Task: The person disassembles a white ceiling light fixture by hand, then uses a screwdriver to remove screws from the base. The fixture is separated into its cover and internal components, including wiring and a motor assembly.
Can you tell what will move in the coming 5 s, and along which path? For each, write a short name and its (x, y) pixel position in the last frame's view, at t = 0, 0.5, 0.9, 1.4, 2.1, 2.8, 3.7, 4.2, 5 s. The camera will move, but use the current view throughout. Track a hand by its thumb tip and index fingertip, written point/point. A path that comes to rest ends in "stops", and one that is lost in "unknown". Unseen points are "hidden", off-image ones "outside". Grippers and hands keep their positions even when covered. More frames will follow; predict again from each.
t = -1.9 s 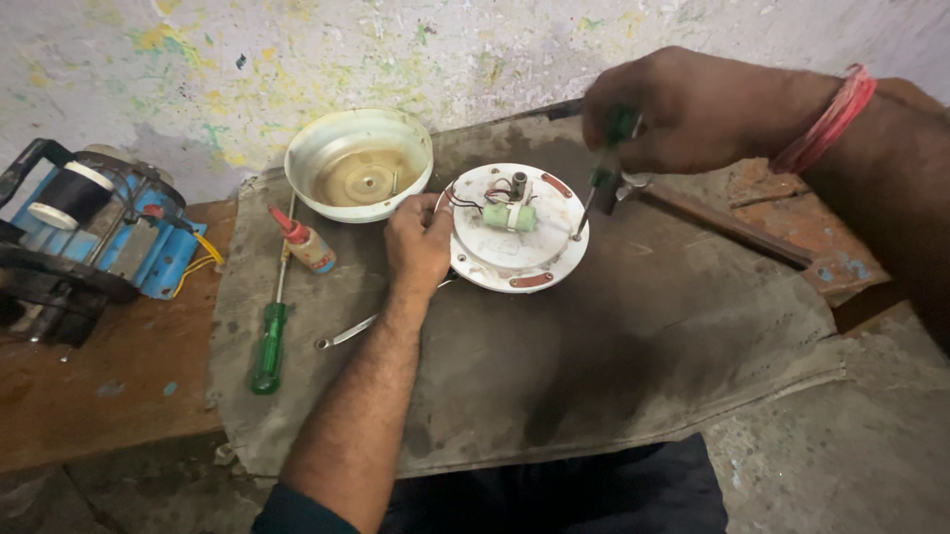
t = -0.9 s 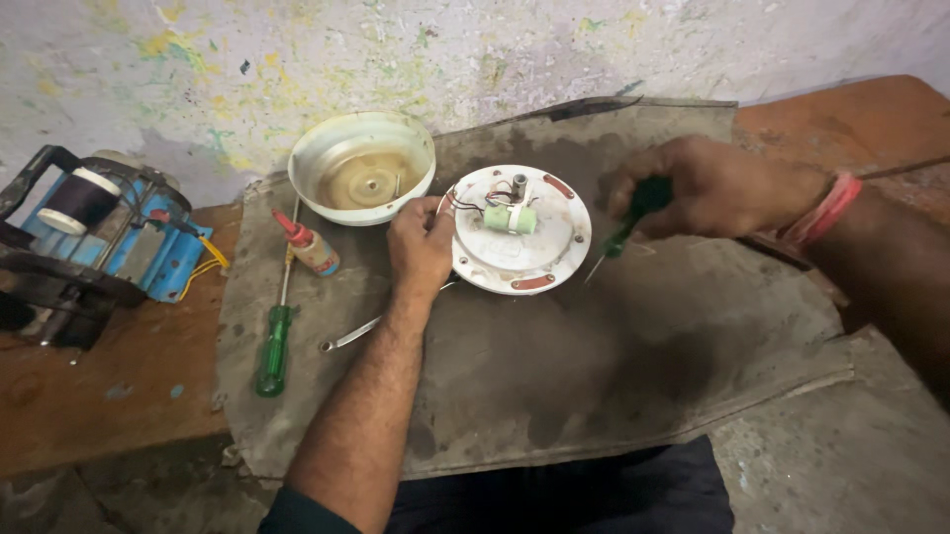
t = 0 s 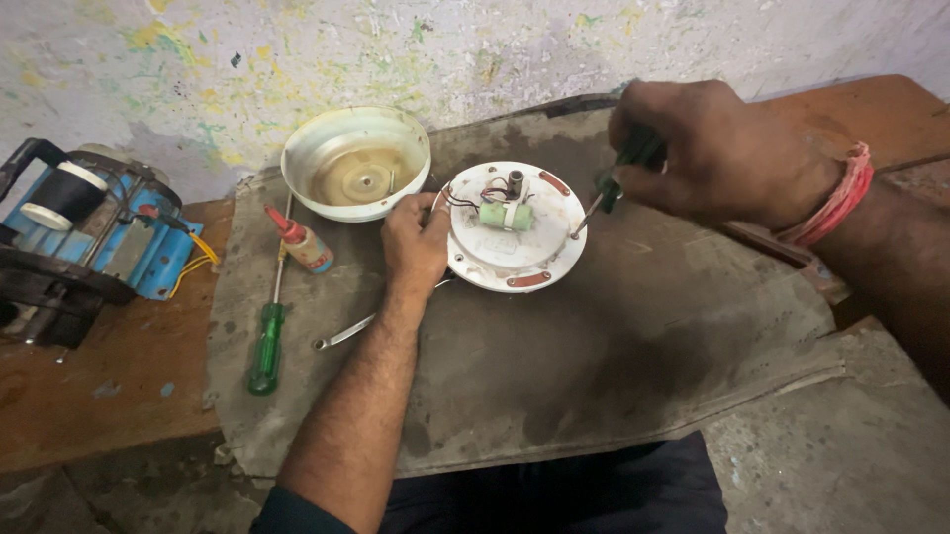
short green-handled screwdriver: (613, 185) (610, 179) (611, 168) (614, 167) (616, 166) (606, 157) (635, 101) (558, 168) (552, 150)
right hand: (621, 177)/(629, 140) (616, 158)/(635, 133) (614, 136)/(619, 107) (620, 133)/(624, 120) (609, 150)/(612, 97) (620, 156)/(598, 125) (660, 86)/(673, 67) (578, 188)/(594, 180) (577, 236)/(582, 225)

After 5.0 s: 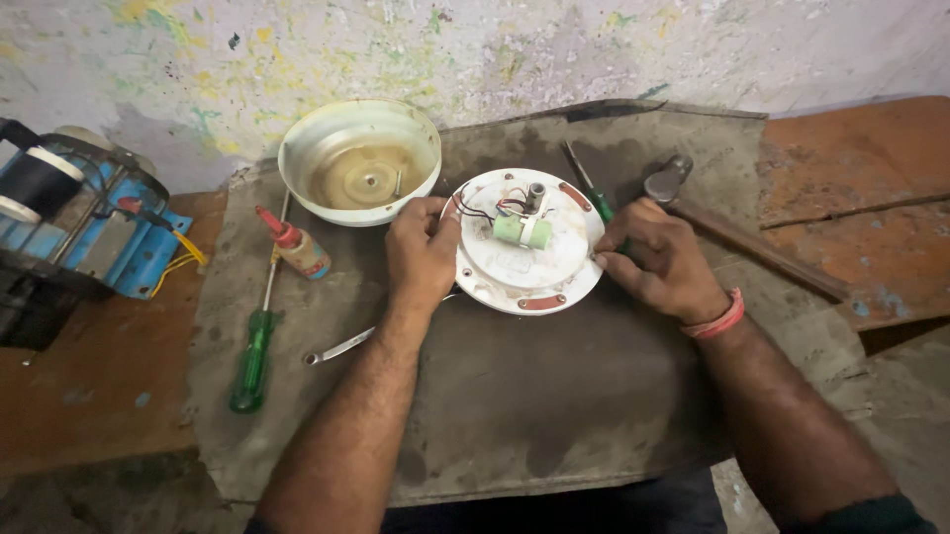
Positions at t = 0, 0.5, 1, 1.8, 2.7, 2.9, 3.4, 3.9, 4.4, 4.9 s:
white round fan motor housing: (527, 242) (526, 241) (526, 242) (514, 244) (533, 234) (533, 211) (526, 201) stops
left hand: (454, 212)/(448, 207) (455, 211)/(449, 207) (445, 211)/(437, 204) (618, 266)/(607, 258) (525, 194)/(508, 165) (528, 178)/(509, 153) (529, 174)/(506, 145) stops
right hand: (601, 263)/(608, 251) (599, 262)/(608, 251) (609, 252)/(612, 240) (613, 241)/(622, 225) (578, 296)/(586, 196) (571, 272)/(584, 178) (569, 221)/(593, 199) (580, 219)/(592, 211) stops

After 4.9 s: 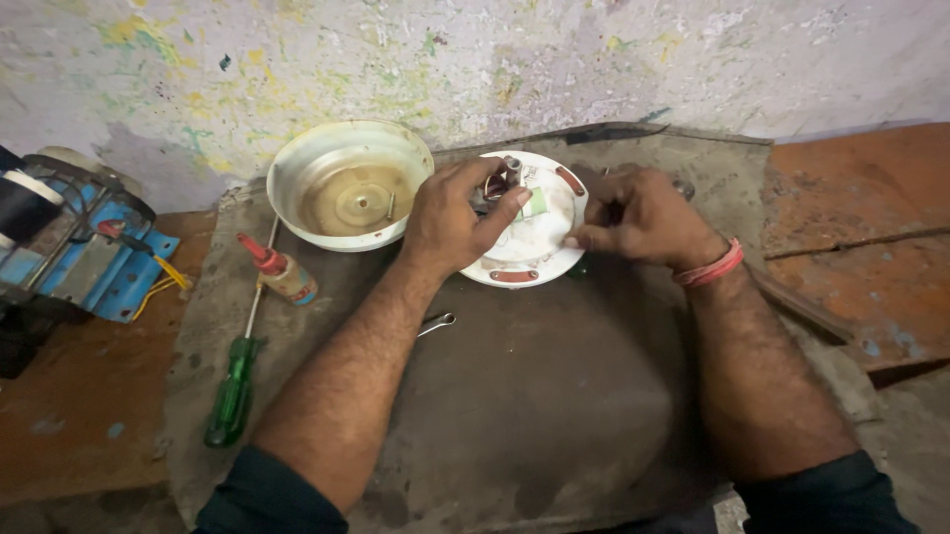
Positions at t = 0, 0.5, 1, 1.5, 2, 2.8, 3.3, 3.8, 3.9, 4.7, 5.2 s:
white round fan motor housing: (521, 220) (521, 220) (521, 222) (523, 220) (523, 220) (525, 221) (527, 220) (510, 275) (530, 218) (519, 224) (517, 220)
long metal screw: hidden hidden hidden (574, 238) (576, 241) (579, 237) (587, 228) (431, 190) (416, 197) (334, 233) (334, 233)
left hand: (526, 198)/(506, 167) (526, 199)/(505, 169) (527, 199)/(506, 168) (526, 199)/(506, 169) (526, 198)/(506, 169) (527, 199)/(507, 169) (527, 198)/(507, 169) (525, 207)/(506, 167) (525, 208)/(507, 168) (501, 194)/(484, 166) (408, 192)/(410, 189)
right hand: (579, 244)/(586, 235) (575, 243)/(589, 235) (576, 243)/(588, 233) (581, 244)/(584, 228) (588, 244)/(591, 218) (582, 248)/(592, 231) (604, 209)/(610, 207) (468, 217)/(471, 201) (403, 213)/(399, 195) (514, 96)/(531, 92) (581, 187)/(587, 182)

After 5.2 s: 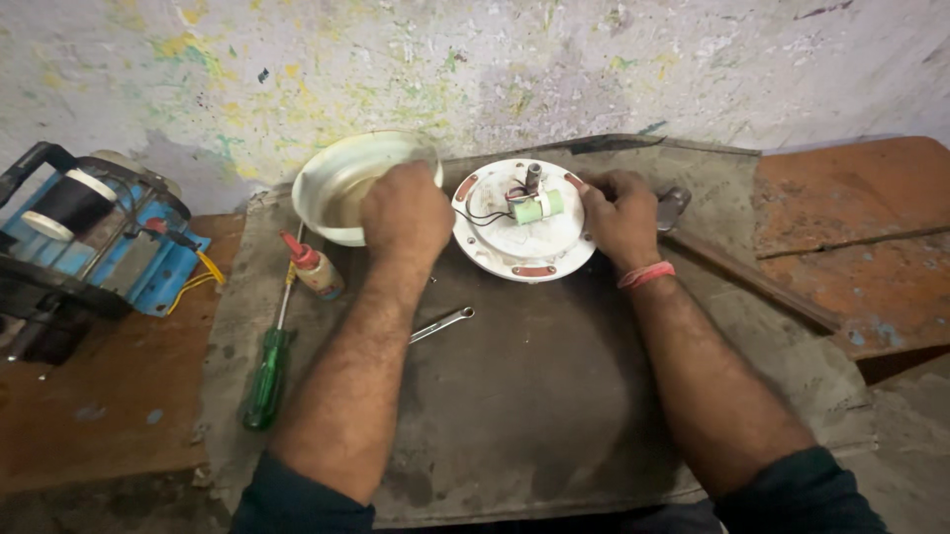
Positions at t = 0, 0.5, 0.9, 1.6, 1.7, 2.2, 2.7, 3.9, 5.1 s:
short green-handled screwdriver: (596, 245) (596, 245) (596, 245) (596, 245) (596, 245) (596, 245) (596, 245) (672, 239) (647, 186)
white bowl-shaped cover: (367, 188) (343, 188) stops
left hand: (426, 193)/(426, 191) (423, 197)/(408, 177) (546, 210)/(531, 151) (523, 199)/(538, 162) (519, 197)/(536, 160) (518, 202)/(523, 168) (494, 181)/(484, 149) (498, 186)/(492, 172) (497, 184)/(491, 175)
right hand: (586, 189)/(592, 185) (584, 190)/(588, 184) (583, 203)/(598, 200) (536, 283)/(553, 289) (529, 295)/(546, 306) (522, 494)/(520, 475) (606, 265)/(602, 225) (696, 188)/(699, 169) (632, 163)/(695, 116)

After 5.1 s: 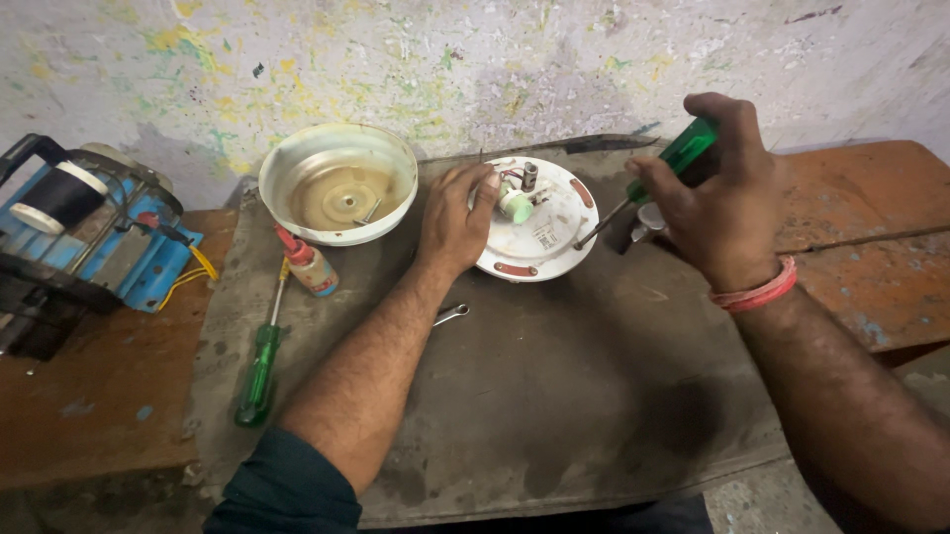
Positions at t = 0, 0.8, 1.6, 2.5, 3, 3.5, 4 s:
short green-handled screwdriver: (647, 182) (647, 183) (633, 180) (618, 188) (611, 209) (627, 199) (626, 203)
left hand: (494, 180)/(488, 171) (494, 180)/(488, 171) (495, 181)/(490, 173) (475, 174)/(474, 153) (463, 185)/(470, 160) stops
right hand: (632, 160)/(696, 113) (639, 159)/(694, 113) (632, 141)/(674, 107) (650, 95)/(616, 132) (662, 110)/(639, 177) (630, 152)/(657, 155) (655, 177)/(670, 163)

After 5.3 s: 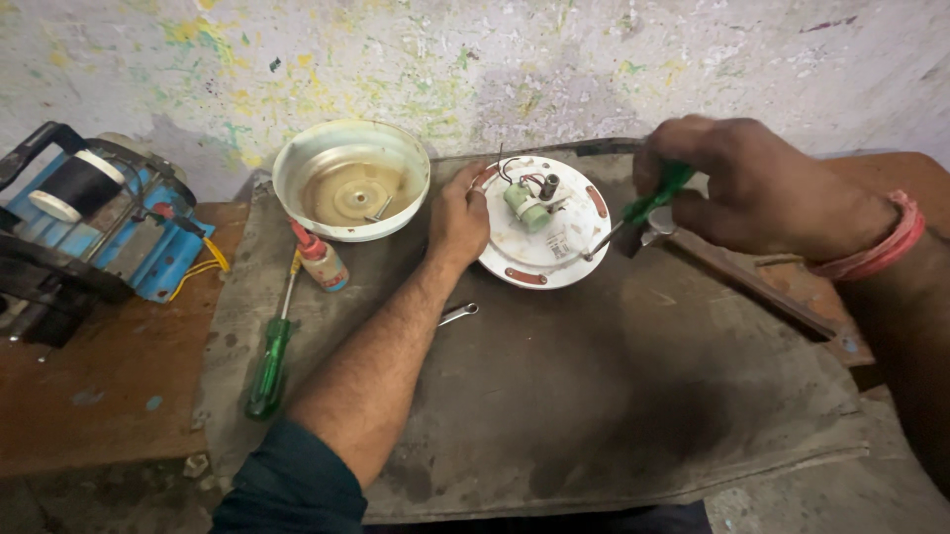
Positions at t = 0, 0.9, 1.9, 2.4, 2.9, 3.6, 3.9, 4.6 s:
short green-handled screwdriver: (643, 206) (647, 198) (663, 208) (665, 211) (624, 219) (604, 225) stops
right hand: (654, 201)/(639, 179) (647, 198)/(645, 158) (702, 206)/(700, 173) (734, 192)/(751, 179) (623, 264)/(625, 248) (571, 259)/(601, 246) (578, 252)/(598, 241) (588, 257)/(596, 244)

